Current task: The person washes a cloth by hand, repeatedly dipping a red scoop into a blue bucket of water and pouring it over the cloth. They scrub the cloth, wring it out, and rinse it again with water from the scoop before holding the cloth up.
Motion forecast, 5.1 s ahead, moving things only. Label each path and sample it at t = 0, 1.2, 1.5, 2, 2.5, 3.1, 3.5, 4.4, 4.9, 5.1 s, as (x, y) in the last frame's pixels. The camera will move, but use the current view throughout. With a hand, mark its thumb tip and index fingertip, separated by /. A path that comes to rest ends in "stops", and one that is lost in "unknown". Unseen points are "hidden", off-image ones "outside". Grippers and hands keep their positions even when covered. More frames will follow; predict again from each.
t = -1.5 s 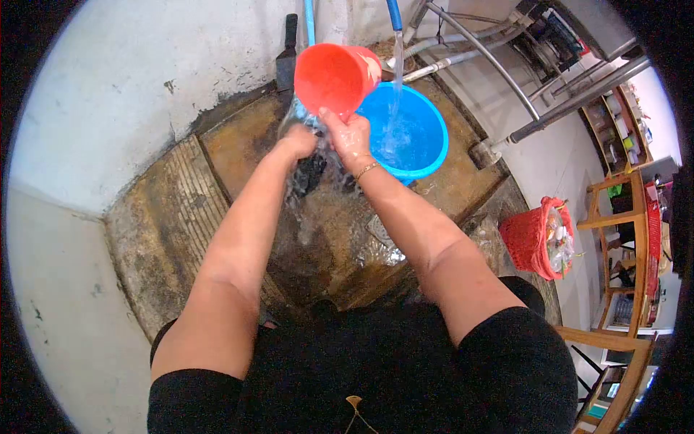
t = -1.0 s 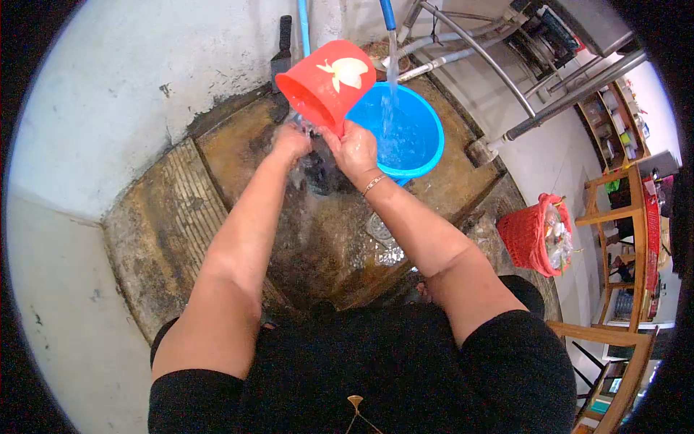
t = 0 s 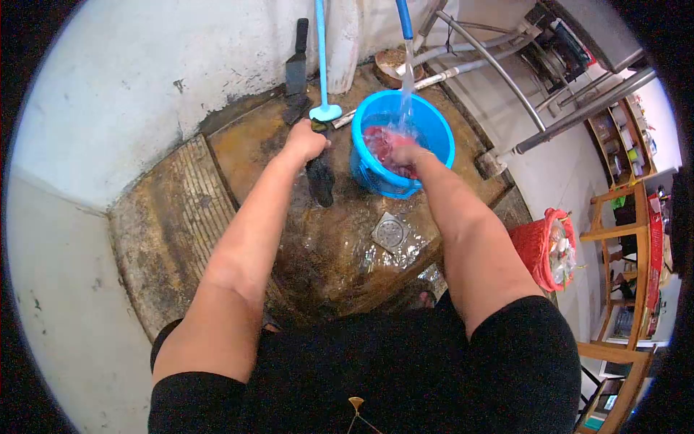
red plastic water scoop: (386, 149) (350, 96) (342, 93) (356, 88) (407, 134) (390, 123) (370, 102) (339, 92) (406, 122) (390, 140)
dark gray and olive cloth: (320, 175) (314, 193) (313, 185) (311, 179) (312, 169) (311, 173) (320, 188) (317, 178) (321, 173) (325, 167)
left hand: (326, 137)/(315, 126) (328, 164)/(328, 157) (325, 143)/(324, 135) (325, 137)/(323, 135) (321, 130)/(326, 131) (324, 133)/(327, 131) (346, 160)/(344, 155) (333, 132)/(330, 125) (336, 132)/(335, 129) (340, 128)/(338, 124)
right hand: (386, 154)/(389, 152) (338, 126)/(341, 139) (335, 131)/(341, 129) (365, 137)/(373, 132) (411, 162)/(414, 159) (404, 133)/(411, 156) (375, 131)/(383, 153) (346, 135)/(360, 136) (418, 143)/(435, 145) (384, 157)/(401, 131)

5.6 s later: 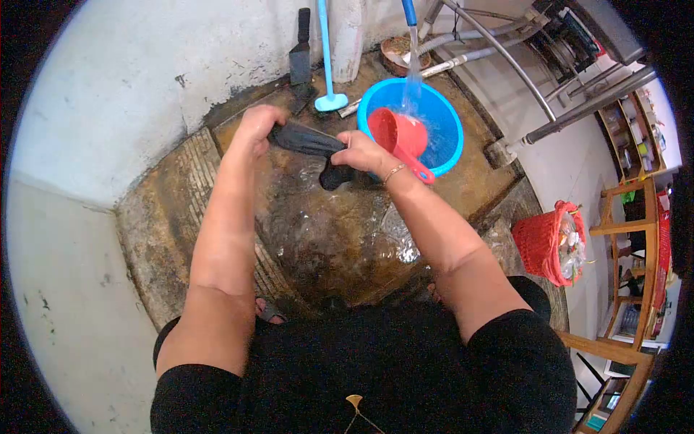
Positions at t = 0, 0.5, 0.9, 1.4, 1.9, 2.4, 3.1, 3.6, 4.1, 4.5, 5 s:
dark gray and olive cloth: (320, 148) (325, 136) (323, 137) (325, 147) (315, 135) (325, 168) (324, 149) (338, 161) (337, 141) (336, 121) (338, 161)
left hand: (284, 112)/(284, 109) (304, 101)/(333, 109) (324, 118)/(336, 125) (302, 120)/(340, 142) (315, 123)/(324, 127) (338, 154)/(339, 157) (336, 143)/(337, 153) (347, 147)/(345, 152) (336, 161)/(337, 171) (345, 110)/(349, 128) (352, 143)/(351, 149)
right hand: (331, 157)/(332, 150) (320, 115)/(322, 115) (308, 84)/(311, 92) (319, 119)/(327, 108) (344, 104)/(336, 114) (302, 142)/(310, 140) (329, 108)/(309, 129) (309, 139)/(324, 131) (302, 154)/(310, 151) (359, 83)/(299, 92) (290, 136)/(314, 122)

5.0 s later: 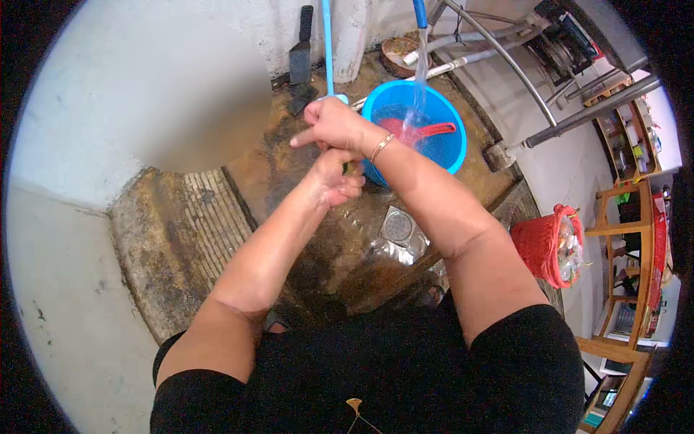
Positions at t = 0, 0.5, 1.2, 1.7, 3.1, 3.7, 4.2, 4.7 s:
dark gray and olive cloth: (346, 166) (343, 150) (336, 116) (344, 168) (312, 152) (310, 151) (292, 131) (287, 138)
left hand: (361, 147)/(359, 154) (349, 165)/(349, 171) (347, 100)/(354, 134) (361, 149)/(354, 158) (326, 127)/(303, 128) (309, 121)/(308, 98) (258, 86)/(261, 77) (294, 82)/(268, 81)
right hand: (296, 140)/(322, 125) (290, 151)/(305, 152) (371, 57)/(284, 66) (293, 123)/(307, 113) (323, 139)/(313, 146) (305, 139)/(307, 132) (346, 156)/(342, 144) (286, 106)/(285, 96)

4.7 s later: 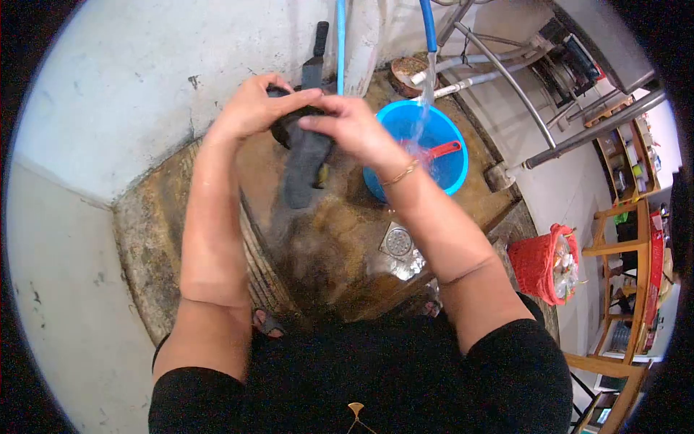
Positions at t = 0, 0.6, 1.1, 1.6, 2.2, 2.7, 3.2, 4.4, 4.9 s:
red plastic water scoop: (415, 156) (415, 156) (415, 156) (415, 156) (405, 162) (398, 156) (405, 155) (376, 102) (373, 95)
dark gray and olive cloth: (303, 150) (305, 101) (297, 119) (300, 157) (296, 143) (292, 154) (309, 162) (331, 189) (329, 176)
left hand: (314, 98)/(288, 94) (242, 94)/(252, 78) (217, 78)/(230, 77) (321, 121)/(324, 105) (313, 98)/(308, 99) (310, 108)/(287, 102) (307, 116)/(307, 116) (346, 165)/(346, 157) (347, 138)/(340, 127)
right hand: (304, 120)/(303, 110) (401, 45)/(386, 51) (370, 70)/(364, 78) (310, 110)/(314, 116) (420, 155)/(423, 145) (407, 169)/(408, 166) (403, 157)/(416, 172) (357, 146)/(355, 149) (359, 142)/(364, 140)

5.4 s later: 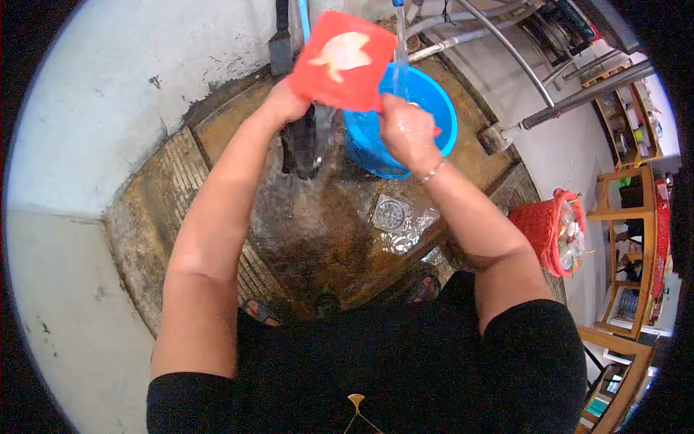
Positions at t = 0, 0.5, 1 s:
red plastic water scoop: (343, 62) (399, 110) (390, 116)
left hand: (315, 87)/(316, 78) (300, 118)/(306, 100) (293, 101)/(298, 89)
right hand: (386, 110)/(388, 104) (403, 131)/(408, 128) (408, 118)/(424, 137)

